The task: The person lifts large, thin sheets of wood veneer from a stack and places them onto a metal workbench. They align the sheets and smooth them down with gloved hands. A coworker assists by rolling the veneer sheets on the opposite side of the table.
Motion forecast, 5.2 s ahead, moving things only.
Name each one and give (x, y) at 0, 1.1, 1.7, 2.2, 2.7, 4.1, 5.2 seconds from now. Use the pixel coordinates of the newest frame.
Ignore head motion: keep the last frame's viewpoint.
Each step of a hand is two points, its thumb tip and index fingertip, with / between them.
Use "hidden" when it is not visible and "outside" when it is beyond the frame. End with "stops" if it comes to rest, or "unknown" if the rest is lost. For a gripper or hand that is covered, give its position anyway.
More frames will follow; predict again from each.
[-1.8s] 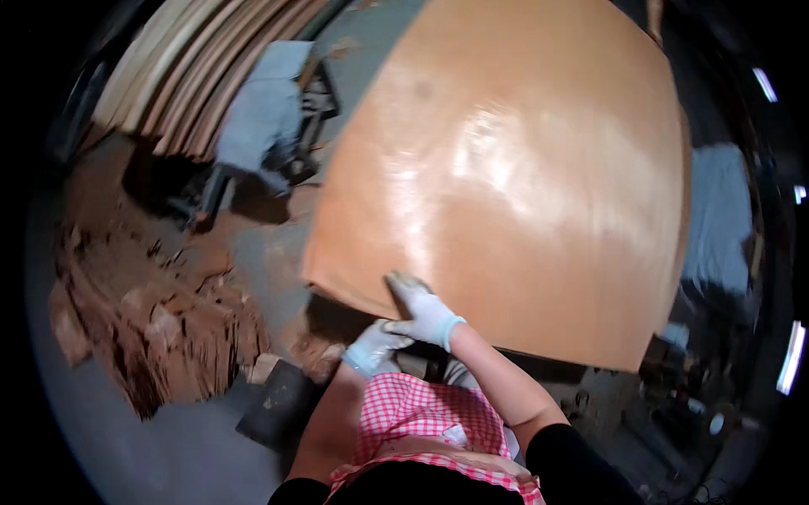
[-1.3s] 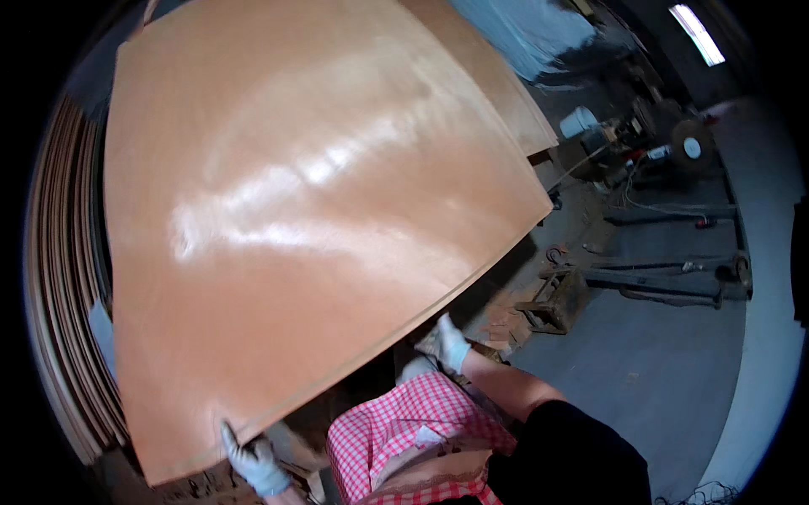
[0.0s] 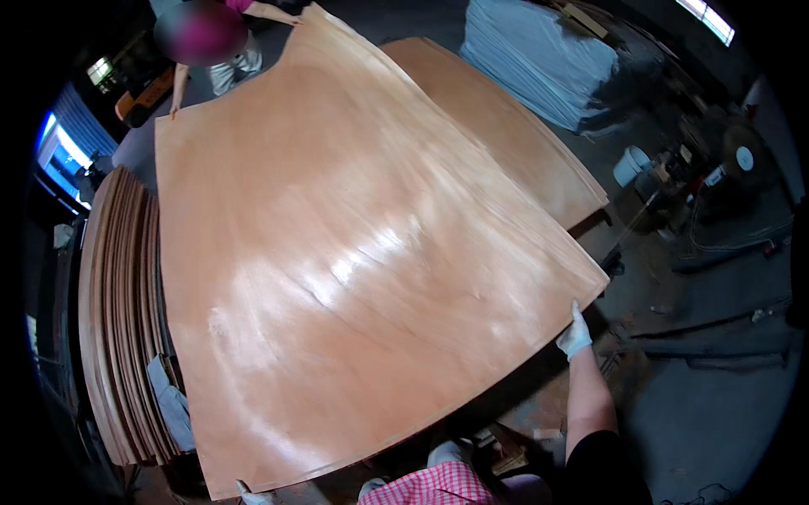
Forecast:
bundle of wood veneer sheets: (335, 240) (255, 272) (230, 294) (276, 266) (295, 258) (96, 362) (84, 360)
left hand: (234, 479)/(247, 468) (241, 471)/(247, 460) (251, 475)/(254, 469) (354, 472)/(344, 453) (361, 443)/(338, 431) (119, 456)/(121, 455) (123, 450)/(118, 448)
right hand: (575, 299)/(560, 299) (451, 425)/(431, 406) (422, 409)/(432, 377) (430, 392)/(440, 363) (480, 371)/(484, 356) (159, 452)/(163, 450) (177, 444)/(185, 447)

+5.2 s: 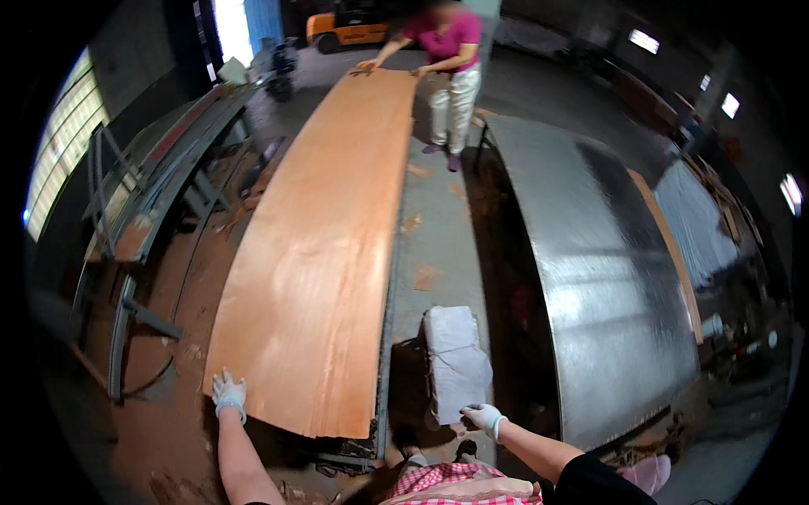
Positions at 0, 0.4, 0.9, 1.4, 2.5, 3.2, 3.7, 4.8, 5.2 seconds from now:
bundle of wood veneer sheets: (322, 227) (462, 186) stops
bundle of wood veneer sheets: (670, 246) (670, 246) (670, 246) (670, 246) (670, 246) (670, 246) (670, 246) (670, 246) (663, 302)
left hand: (243, 381)/(223, 369) (306, 381)/(284, 361) (497, 443)/(490, 439) (562, 409)/(556, 407) (576, 473)/(568, 468) (616, 412)/(615, 416) (678, 383)/(673, 382) (671, 344)/(661, 347) (664, 344)/(655, 347)
right hand: (458, 410)/(456, 415) (456, 459)/(450, 452) (608, 480)/(603, 479) (603, 484)/(595, 484) (662, 409)/(655, 408) (670, 414)/(664, 416) (694, 396)/(690, 398) (692, 347)/(694, 346) (688, 338)/(688, 340)

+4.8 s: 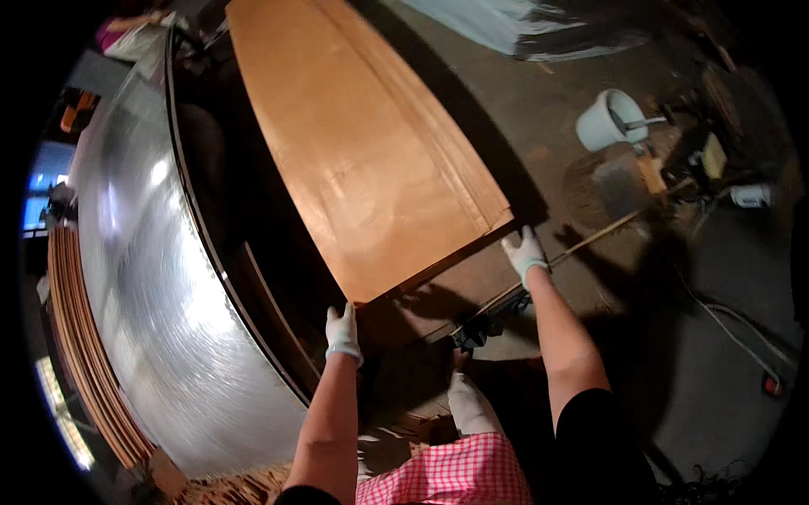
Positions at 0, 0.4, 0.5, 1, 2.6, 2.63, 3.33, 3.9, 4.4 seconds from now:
bundle of wood veneer sheets: (360, 133) (369, 151) (362, 152) (339, 123) (140, 341) (144, 349) (150, 366) (106, 351) (111, 392)
left hand: (349, 300)/(335, 303) (361, 278)/(350, 286) (360, 277)/(347, 283) (371, 263)/(363, 262) (208, 449)/(188, 444) (208, 444)/(189, 439) (216, 437)/(199, 434) (171, 430)/(175, 420) (190, 462)/(189, 451)
right hand: (505, 242)/(527, 227) (494, 210)/(514, 203) (488, 210)/(505, 200) (466, 215)/(473, 206) (264, 430)/(280, 410) (265, 431)/(283, 409) (246, 453)/(253, 445) (189, 466)/(193, 460) (197, 500)/(188, 489)

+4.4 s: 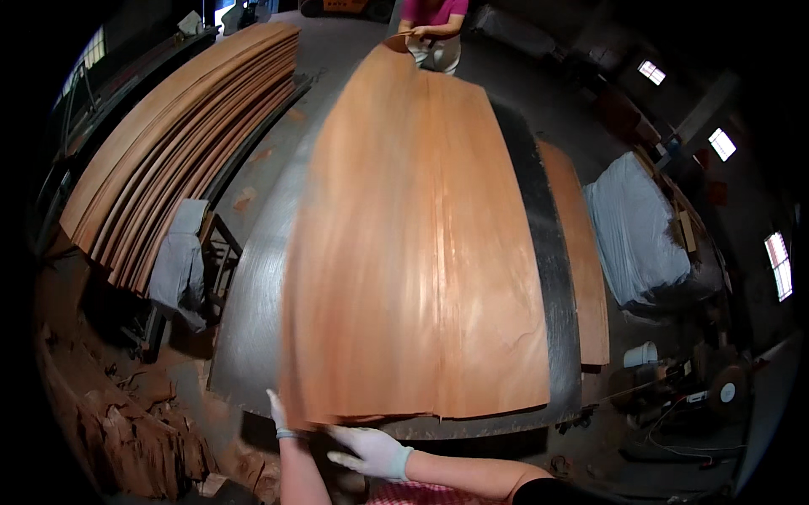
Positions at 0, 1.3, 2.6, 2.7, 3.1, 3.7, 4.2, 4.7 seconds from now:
bundle of wood veneer sheets: (411, 234) (403, 261) (391, 286) (390, 285) (405, 275) (523, 290) (573, 342) (522, 362)
left hand: (269, 384)/(289, 373) (285, 380)/(282, 386) (406, 407)/(372, 387) (404, 402)/(369, 383) (401, 396)/(375, 390) (548, 383)/(539, 378) (565, 380)/(559, 369) (496, 383)/(490, 361)
right hand: (350, 450)/(337, 426) (540, 375)/(549, 370) unknown

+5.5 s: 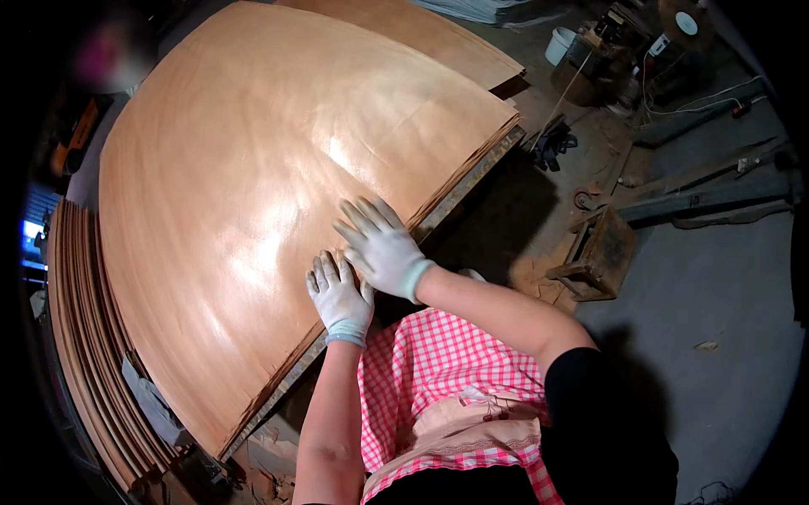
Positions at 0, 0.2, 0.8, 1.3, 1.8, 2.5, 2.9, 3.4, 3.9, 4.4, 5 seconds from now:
bundle of wood veneer sheets: (278, 189) (289, 163) (299, 133) (357, 117) (334, 93) (333, 127) (323, 145) (261, 181) (214, 241) (238, 220) (311, 169)
left hand: (368, 277)/(337, 251) (376, 280)/(346, 255) (366, 282)/(337, 257) (362, 295)/(332, 269) (370, 296)/(341, 273) (366, 290)/(341, 266) (368, 292)/(343, 268) (396, 305)/(376, 288) (301, 343)/(333, 323) (302, 326)/(310, 324) (275, 348)/(285, 340)
right hand: (352, 251)/(343, 221) (376, 190)/(378, 160) (374, 193)/(381, 165) (503, 118)/(523, 118) (521, 120)/(533, 117) (530, 102)/(516, 108) (508, 113)/(506, 114) (499, 117)/(497, 124) (483, 46)/(477, 52) (492, 123)/(494, 129) (472, 141)/(470, 149)

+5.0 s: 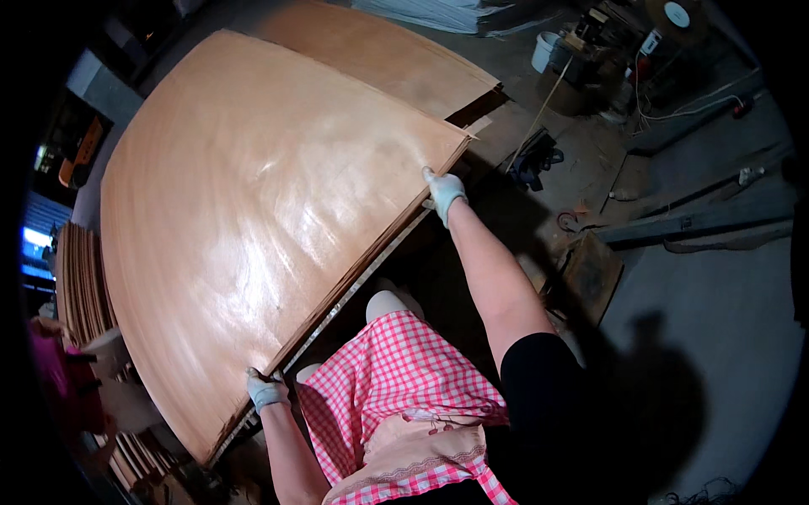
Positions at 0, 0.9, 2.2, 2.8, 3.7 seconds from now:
bundle of wood veneer sheets: (259, 208) (205, 265) (235, 204) stops
left hand: (241, 370)/(250, 363) (253, 359)/(268, 362) (199, 481)/(146, 442) outside/(131, 499) unknown
right hand: (417, 168)/(418, 176) (440, 159)/(445, 162) (492, 305)/(494, 305) stops

